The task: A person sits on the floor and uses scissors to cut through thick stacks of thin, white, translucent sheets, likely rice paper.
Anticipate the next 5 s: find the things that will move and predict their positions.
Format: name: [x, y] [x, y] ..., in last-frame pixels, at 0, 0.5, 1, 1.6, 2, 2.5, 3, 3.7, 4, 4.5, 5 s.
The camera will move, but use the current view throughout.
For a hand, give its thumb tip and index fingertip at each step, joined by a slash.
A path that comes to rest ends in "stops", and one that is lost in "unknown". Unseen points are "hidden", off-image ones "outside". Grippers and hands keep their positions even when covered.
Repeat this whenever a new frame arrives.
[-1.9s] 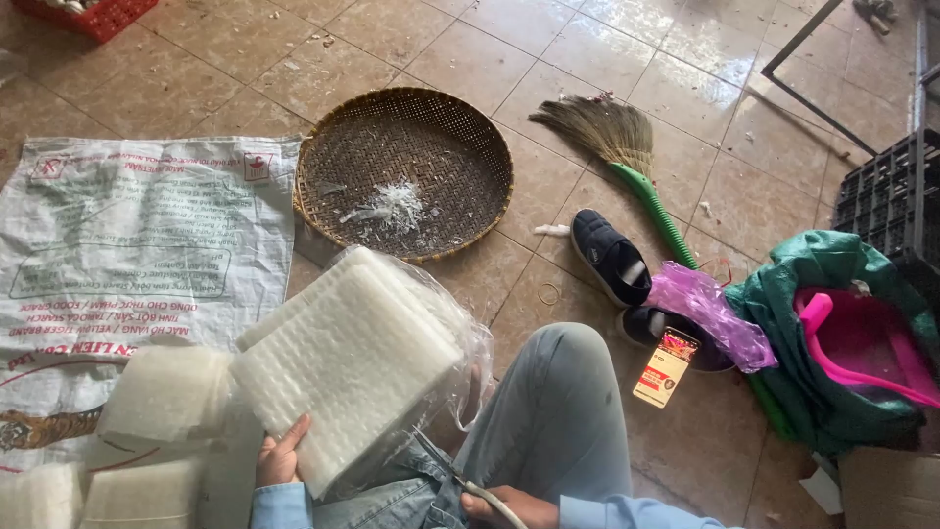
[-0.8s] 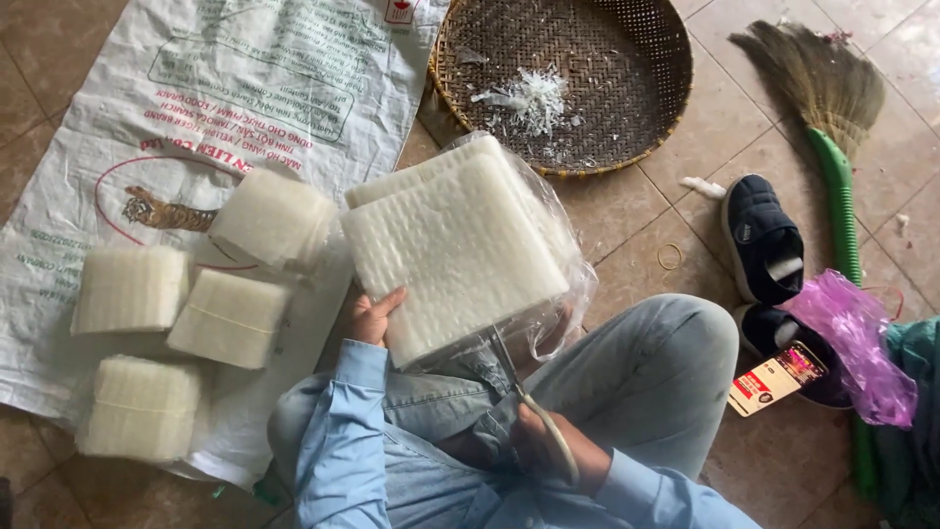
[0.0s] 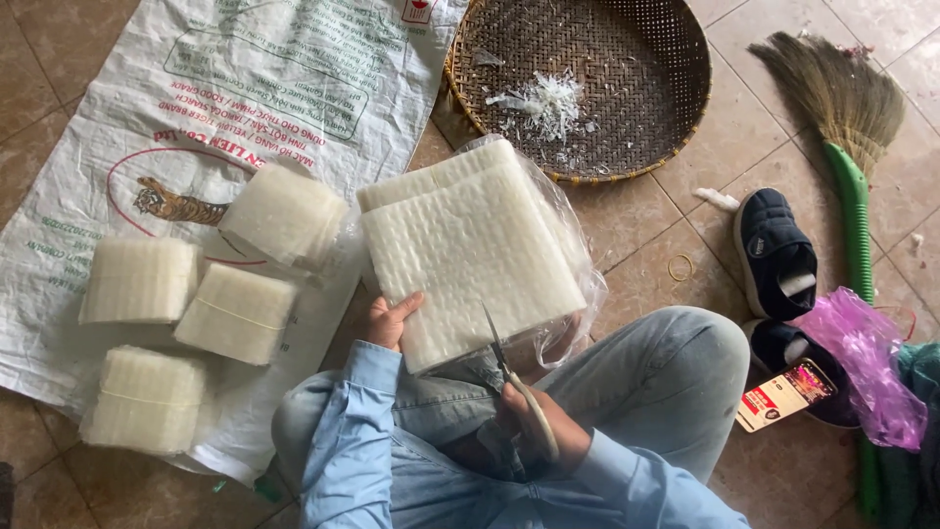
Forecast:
metal scissors: [508, 375] [505, 372] [502, 381] [496, 356] [497, 342] [497, 341] [495, 317] [489, 312] [489, 311] [479, 289] [485, 278]
thin batch of rice paper sheets: [470, 264] [462, 270] [447, 257] [443, 260] [456, 270] [452, 266] [455, 270] [467, 270] [467, 266] [457, 268] [456, 260]
left hand: [416, 299]/[410, 294] [419, 298]/[399, 300] [417, 289]/[404, 282] [407, 296]/[403, 284] [420, 304]/[411, 274] [414, 296]/[408, 291] [413, 301]/[409, 298] [429, 299]/[413, 304] [428, 295]/[411, 295] [428, 295]/[409, 301] [414, 291]/[410, 292]
right hand: [509, 385]/[505, 411] [488, 375]/[495, 403] [488, 386]/[506, 419] [486, 370]/[490, 395] [493, 345]/[490, 379] [481, 350]/[494, 384] [497, 316]/[486, 364] [480, 313]/[487, 365] [475, 316]/[495, 359] [458, 286]/[477, 331] [474, 282]/[486, 323]

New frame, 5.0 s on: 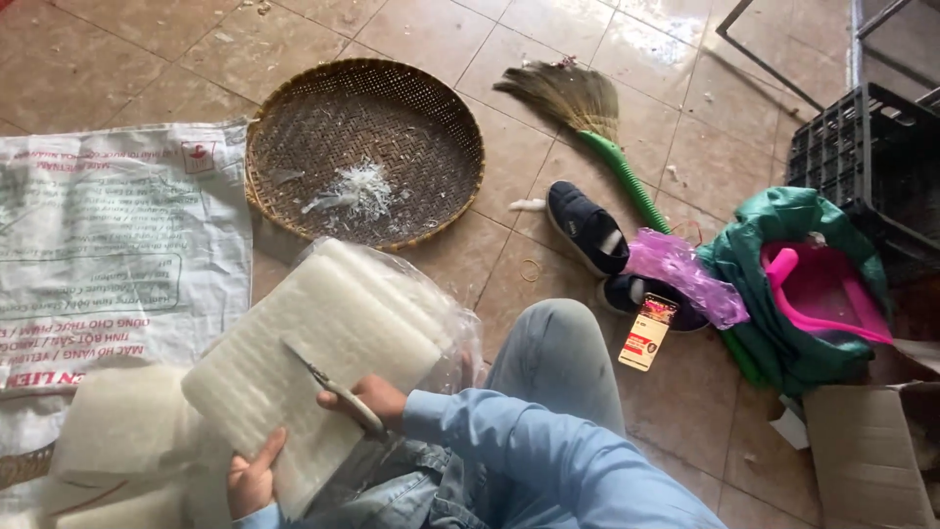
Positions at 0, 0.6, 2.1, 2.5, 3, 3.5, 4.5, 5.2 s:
metal scissors: [332, 386] [325, 373] [349, 338] [363, 369] [406, 431] [379, 447] [372, 461] [355, 456]
thin batch of rice paper sheets: [308, 381] [314, 385] [317, 426] [307, 430] [292, 425] [299, 423] [297, 424] [303, 429]
left hand: [276, 436]/[274, 438] [283, 437]/[277, 438] [264, 470]/[296, 452] [302, 477]/[285, 484] [268, 485]/[247, 487] [278, 483]/[255, 484] [276, 487]/[252, 487] [277, 488]/[264, 493]
right hand: [321, 397]/[355, 427] [308, 385]/[336, 405] [333, 396]/[338, 380] [324, 419]/[339, 408] [403, 450]/[431, 473] [375, 466]/[398, 475] [372, 481]/[406, 492] [357, 475]/[388, 485]

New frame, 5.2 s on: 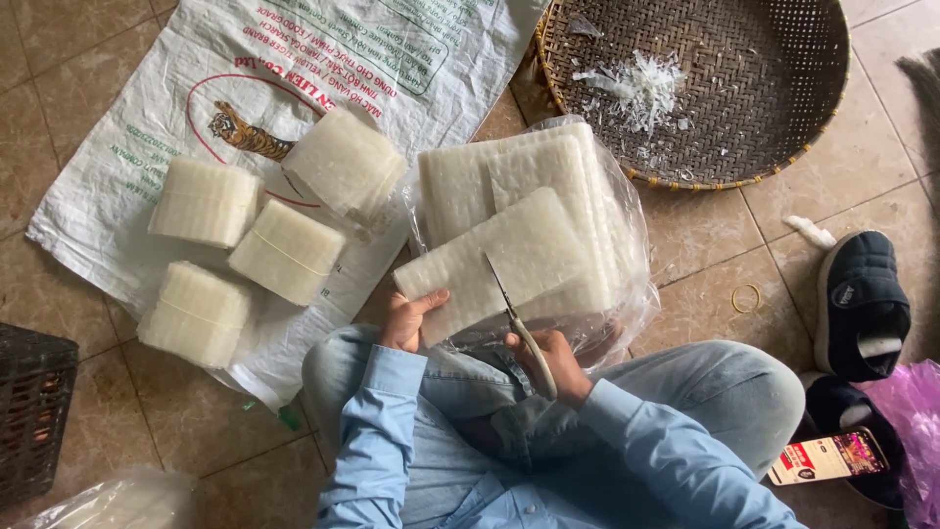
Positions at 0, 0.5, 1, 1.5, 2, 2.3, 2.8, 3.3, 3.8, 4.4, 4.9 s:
metal scissors: [515, 322] [508, 299] [501, 300] [596, 219] [563, 227] [550, 233] [568, 239] [581, 234] [572, 217] stops
thin batch of rice paper sheets: [492, 266] [494, 271] [476, 272] [519, 252] [519, 247] [523, 239] [338, 172] [339, 161] hidden hidden hidden
half-size batch of rice paper sheets: [548, 176] [548, 176] [548, 176] [548, 176] [548, 176] [548, 176] [548, 176] [548, 176] [548, 176] [548, 176] [547, 239]
left hand: [450, 291]/[438, 285] [457, 300]/[444, 295] [442, 296]/[428, 288] [529, 259]/[501, 247] [520, 254]/[468, 237] [523, 254]/[489, 236] [325, 186]/[305, 179] [328, 174]/[276, 177] [510, 255]/[471, 238] [499, 237]/[479, 225] [503, 241]/[497, 244]
right hand: [508, 336]/[522, 365] [500, 299]/[515, 347] [493, 304]/[507, 347] [572, 248]/[592, 239] [569, 260]/[579, 251] [567, 266]/[575, 255] [566, 268]/[585, 267] [564, 261]/[575, 246] [578, 258]/[590, 249] [589, 253]/[601, 251] [589, 254]/[599, 255]

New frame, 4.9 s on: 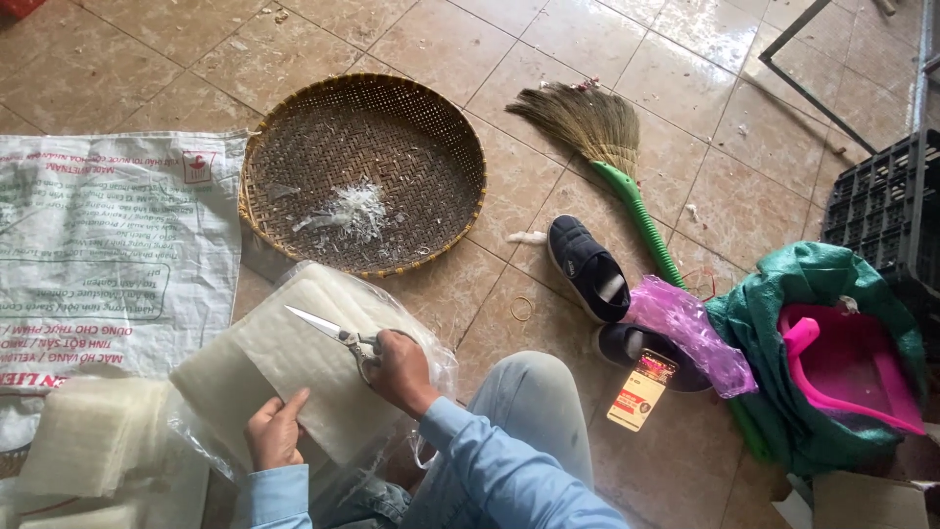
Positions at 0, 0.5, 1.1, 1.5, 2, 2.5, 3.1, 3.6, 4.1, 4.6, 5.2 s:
metal scissors: [347, 336] [355, 337] [365, 355] [371, 359] [363, 383] [357, 398] [367, 459] [370, 461] [364, 459] [357, 458] [334, 447]
half-size batch of rice paper sheets: [323, 373] [304, 386] [316, 407] [309, 410] [302, 420] [291, 421] [293, 415] [300, 410] [313, 411] [308, 413] [314, 417]
left hand: [302, 393]/[300, 399] [298, 406]/[287, 400] [306, 424]/[288, 417] [239, 494]/[273, 462] [309, 460]/[294, 478] [289, 461]/[261, 482] [274, 465]/[250, 467] [281, 462]/[252, 461] [294, 462]/[267, 464] stops
right hand: [375, 357]/[381, 354] [366, 360]/[378, 359] [348, 403]/[370, 387] [340, 408]/[365, 393] [336, 427]/[361, 421] [343, 447]/[364, 439] [369, 472]/[382, 498] [366, 481]/[394, 495] [356, 470]/[381, 494] [359, 475]/[385, 493] [331, 460]/[356, 486]

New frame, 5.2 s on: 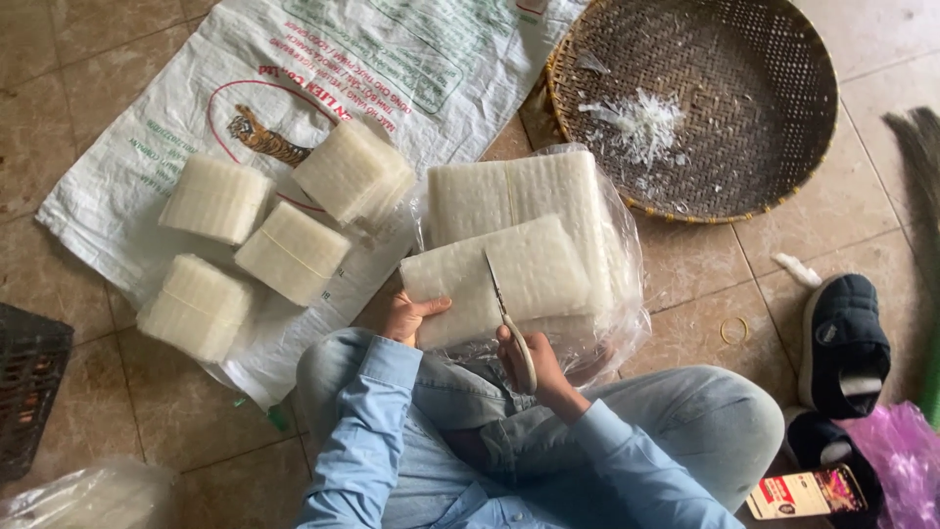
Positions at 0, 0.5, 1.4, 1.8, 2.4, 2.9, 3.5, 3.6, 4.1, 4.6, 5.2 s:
metal scissors: [507, 319] [500, 296] [567, 256] [561, 257] [572, 257] [570, 257] [637, 246] [642, 251] [644, 262] [660, 278] [660, 278]
half-size batch of rice paper sheets: [495, 281] [493, 283] [528, 270] [519, 279] [356, 183] [353, 166] hidden hidden hidden hidden hidden
left hand: [454, 304]/[439, 289] [448, 304]/[435, 289] [527, 290]/[489, 259] [517, 275]/[476, 263] [350, 190]/[328, 197] [326, 169]/[292, 169] [463, 275]/[415, 264] [467, 275]/[420, 255] [477, 270]/[440, 246] [313, 165]/[280, 188] [345, 167]/[344, 200]
right hand: [500, 326]/[504, 361] [494, 290]/[499, 341] [565, 292]/[583, 291] [563, 290]/[578, 289] [565, 291]/[587, 290] [563, 288]/[585, 294] [616, 273]/[632, 282] [626, 278]/[637, 286] [628, 284]/[647, 290] [575, 190]/[589, 179] [354, 159]/[392, 149]

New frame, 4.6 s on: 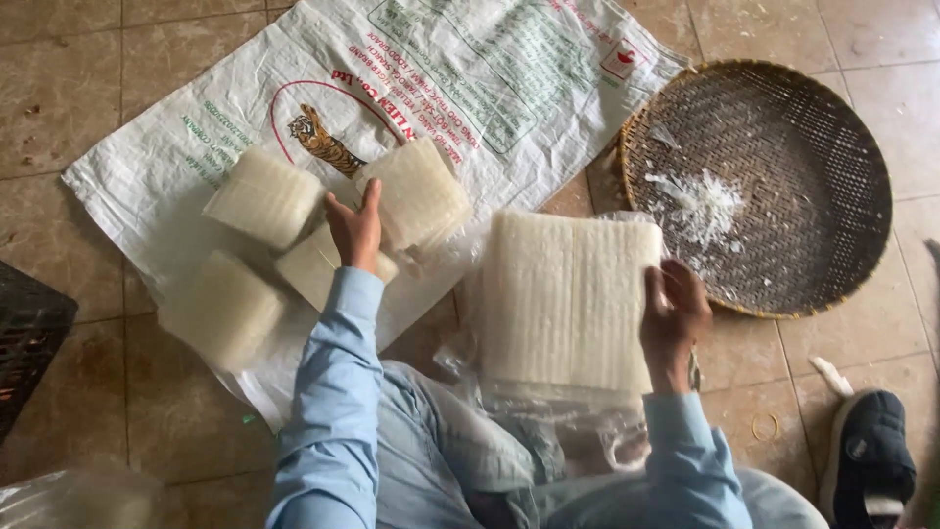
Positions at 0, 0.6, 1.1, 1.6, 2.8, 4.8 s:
loose stack of small rice paper squares: [414, 197] [418, 195] [420, 193] [417, 181] outside hidden
left hand: [377, 182]/[333, 195] [409, 190]/[394, 219] [413, 178]/[390, 208] [410, 156]/[369, 187] outside unknown
right hand: [651, 269]/[667, 261] [419, 184]/[454, 178] [426, 183]/[461, 182] [411, 170]/[441, 156] outside/[456, 514] [837, 430]/[849, 428]

